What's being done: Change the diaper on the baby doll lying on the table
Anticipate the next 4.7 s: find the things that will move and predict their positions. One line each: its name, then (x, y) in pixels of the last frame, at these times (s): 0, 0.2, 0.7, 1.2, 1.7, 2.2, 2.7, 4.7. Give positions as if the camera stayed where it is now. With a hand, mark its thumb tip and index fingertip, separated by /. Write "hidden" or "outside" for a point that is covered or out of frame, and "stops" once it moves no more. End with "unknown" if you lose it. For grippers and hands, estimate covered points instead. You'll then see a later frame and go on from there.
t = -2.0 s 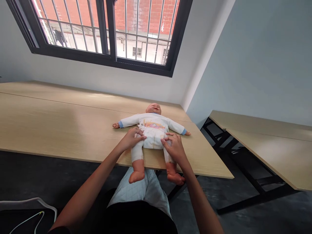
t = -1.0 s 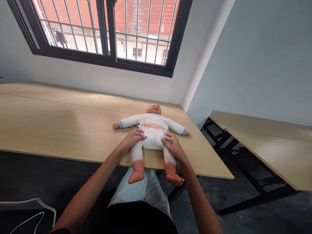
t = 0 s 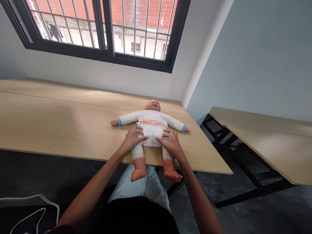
left hand: (150, 138)/(144, 137) (149, 138)/(143, 138) (147, 137)/(144, 137) (141, 135)/(139, 135) (138, 138)/(134, 140) (135, 145)/(134, 142) (136, 144)/(135, 142) (146, 113)/(152, 120)
right hand: (157, 138)/(160, 140) (157, 138)/(160, 140) (159, 138)/(161, 139) (169, 141)/(168, 137) (170, 143)/(172, 143) (173, 148)/(171, 143) (171, 146)/(169, 144) (160, 116)/(158, 113)

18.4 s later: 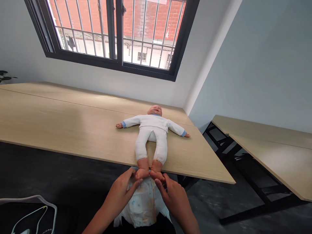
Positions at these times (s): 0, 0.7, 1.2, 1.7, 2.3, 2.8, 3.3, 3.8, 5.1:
white disposable diaper: (143, 203) (140, 201) (139, 197) (158, 209) (162, 191) (163, 197) (190, 198) (183, 189) hidden
left hand: (141, 179)/(138, 182) (134, 230)/(142, 209) (135, 214)/(137, 204) (153, 203)/(159, 186) (148, 224)/(157, 184) (149, 196)/(151, 196) (188, 199)/(185, 202) (134, 173)/(155, 178) (167, 121)/(174, 133)
right hand: (157, 180)/(159, 183) (145, 233)/(140, 198) (145, 202)/(144, 204) (182, 172)/(179, 165) (176, 133)/(174, 138) (179, 154)/(178, 154) (193, 182)/(187, 176) (179, 175)/(176, 163) unknown

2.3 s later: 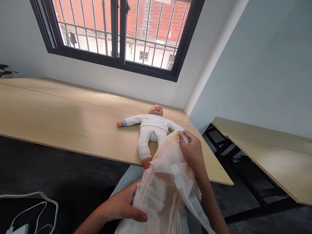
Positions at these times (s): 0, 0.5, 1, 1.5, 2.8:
white disposable diaper: (165, 189) (164, 195) (190, 196) (183, 188) hidden
left hand: (148, 221)/(158, 183) (149, 194)/(150, 194) (188, 198)/(184, 201) (134, 172)/(155, 177) (169, 121)/(176, 133)
right hand: (177, 133)/(175, 138) (179, 154)/(178, 154) (192, 182)/(187, 176) (178, 175)/(175, 163) unknown

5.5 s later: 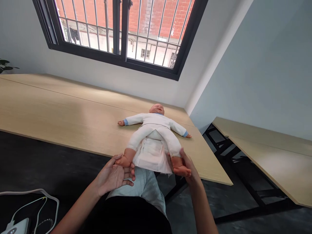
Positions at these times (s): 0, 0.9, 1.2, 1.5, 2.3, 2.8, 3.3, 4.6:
white disposable diaper: (152, 153) (153, 147) (153, 135) (156, 132) (155, 133) (156, 132) (155, 135) (154, 135)
left hand: (124, 155)/(133, 168) (129, 159)/(141, 171) (135, 162)/(142, 174) (137, 166)/(144, 179) (166, 147)/(172, 139) (151, 116)/(153, 114) (170, 135)/(171, 134) (166, 137)/(168, 135)

